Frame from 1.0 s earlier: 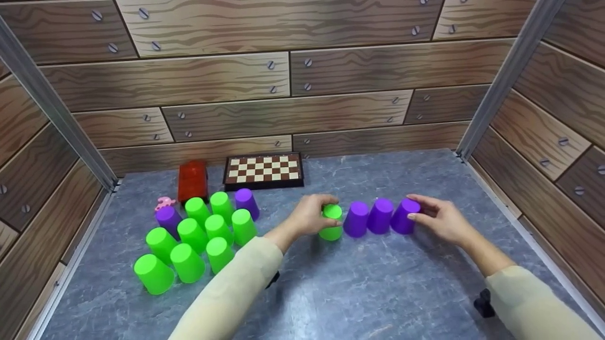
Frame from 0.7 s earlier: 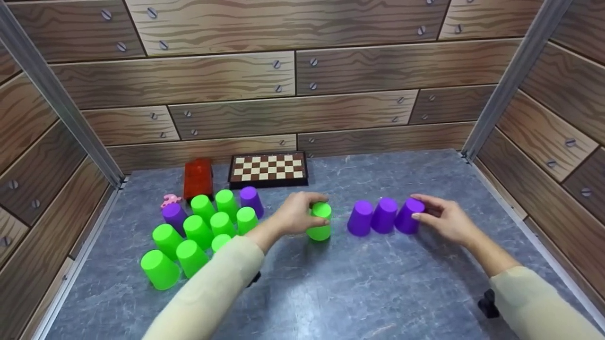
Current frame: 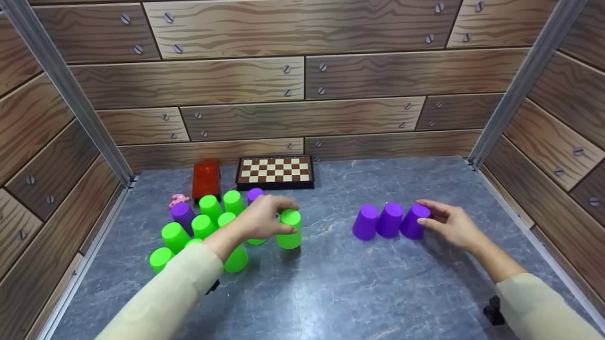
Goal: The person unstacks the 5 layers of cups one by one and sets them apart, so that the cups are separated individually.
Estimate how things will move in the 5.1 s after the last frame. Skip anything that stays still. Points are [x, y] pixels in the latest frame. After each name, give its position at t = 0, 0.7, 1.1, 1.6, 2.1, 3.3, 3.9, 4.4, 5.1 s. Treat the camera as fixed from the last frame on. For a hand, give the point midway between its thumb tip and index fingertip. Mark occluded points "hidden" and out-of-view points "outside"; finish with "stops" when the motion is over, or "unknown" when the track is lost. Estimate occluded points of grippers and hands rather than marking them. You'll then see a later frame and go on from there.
green plastic cup: [289, 230] [265, 239] [261, 245] stops
purple plastic cup: [366, 222] [366, 222] [366, 222] [366, 222] [366, 222] [367, 223] [349, 211] [294, 195] [283, 200]
left hand: [308, 224] [283, 231] [279, 239] [278, 241] [276, 243] [380, 216] [363, 204] [311, 192] [297, 196]

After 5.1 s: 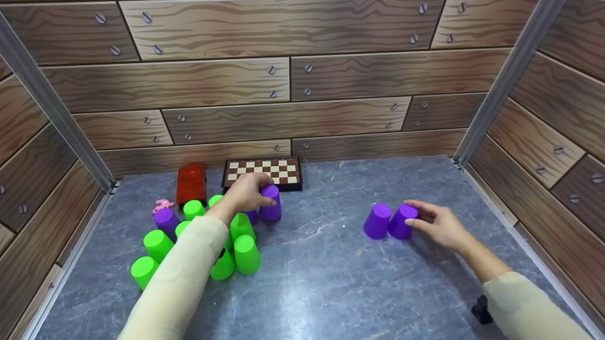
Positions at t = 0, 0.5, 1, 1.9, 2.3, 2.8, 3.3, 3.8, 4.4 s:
purple plastic cup: [377, 221] [377, 221] [377, 221] [377, 221] [379, 221] [353, 236] [299, 255] [290, 255] [291, 256]
purple plastic cup: [403, 222] [403, 222] [403, 222] [403, 222] [403, 222] [402, 221] [381, 219] [338, 217] [300, 217]
left hand: [285, 199] [284, 201] [286, 197] [383, 208] [389, 213] [364, 224] [314, 243] [304, 247] [303, 248]
right hand: [411, 215] [411, 215] [411, 215] [411, 215] [411, 215] [411, 215] [391, 210] [347, 208] [310, 208]

